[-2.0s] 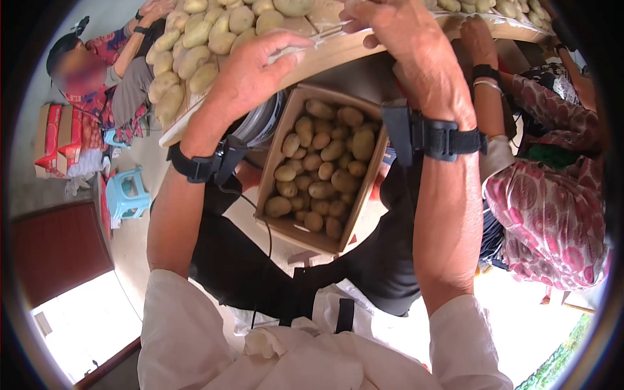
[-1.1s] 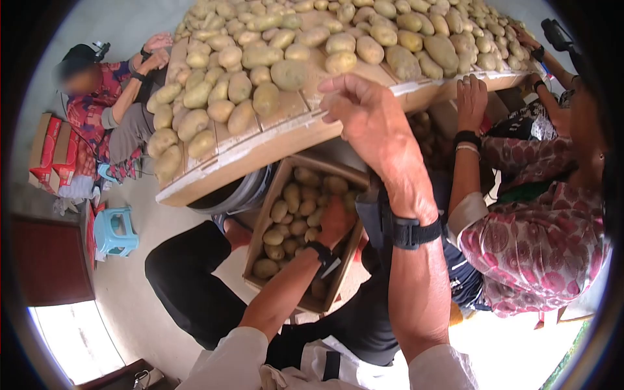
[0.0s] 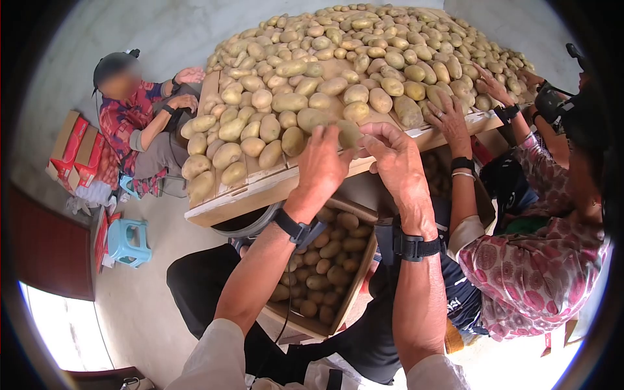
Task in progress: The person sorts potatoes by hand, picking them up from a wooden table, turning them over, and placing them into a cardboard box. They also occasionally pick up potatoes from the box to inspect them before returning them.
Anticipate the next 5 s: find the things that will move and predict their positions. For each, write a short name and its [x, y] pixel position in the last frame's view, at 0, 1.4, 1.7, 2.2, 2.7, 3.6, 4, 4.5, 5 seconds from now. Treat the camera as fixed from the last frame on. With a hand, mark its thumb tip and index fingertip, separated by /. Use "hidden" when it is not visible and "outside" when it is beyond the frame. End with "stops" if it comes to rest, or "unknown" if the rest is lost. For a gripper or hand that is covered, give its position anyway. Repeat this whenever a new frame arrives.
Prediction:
large oblong potato: [348, 135] [344, 120] stops
left hand: [352, 151]/[333, 129] [319, 247]/[321, 241] [340, 269]/[343, 259] [353, 264]/[354, 255] [332, 214]/[328, 207] [305, 160]/[307, 150] [314, 262]/[315, 257] [343, 278]/[345, 270] [348, 274]/[349, 268]
right hand: [368, 141]/[362, 133] [365, 124]/[363, 135] [361, 131]/[359, 139] [357, 128]/[352, 125] [360, 126]/[354, 122] [371, 126]/[364, 128] [363, 130]/[360, 138] [358, 136]/[352, 133] [338, 148]/[336, 142]

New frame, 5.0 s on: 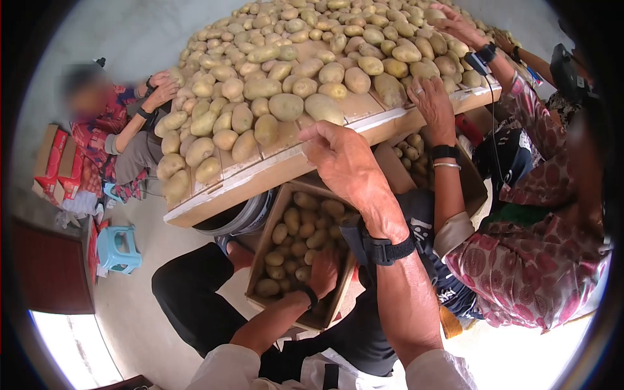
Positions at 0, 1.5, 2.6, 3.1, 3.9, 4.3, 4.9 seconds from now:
large plump potato: hidden [201, 218] [174, 138] stops
small pale potato: [275, 258] [275, 258] [275, 258] [275, 258] [274, 251] [273, 239] [172, 163]
left hand: [337, 266]/[337, 260] [200, 221]/[197, 202] [156, 144]/[156, 139] [252, 244]/[254, 236] [283, 259]/[282, 255] [277, 256]/[274, 244] [166, 175]/[162, 164]
right hand: [312, 147]/[310, 139] [316, 148]/[312, 139] [309, 153]/[308, 146] [307, 154]/[305, 156] [312, 153]/[307, 142] stops

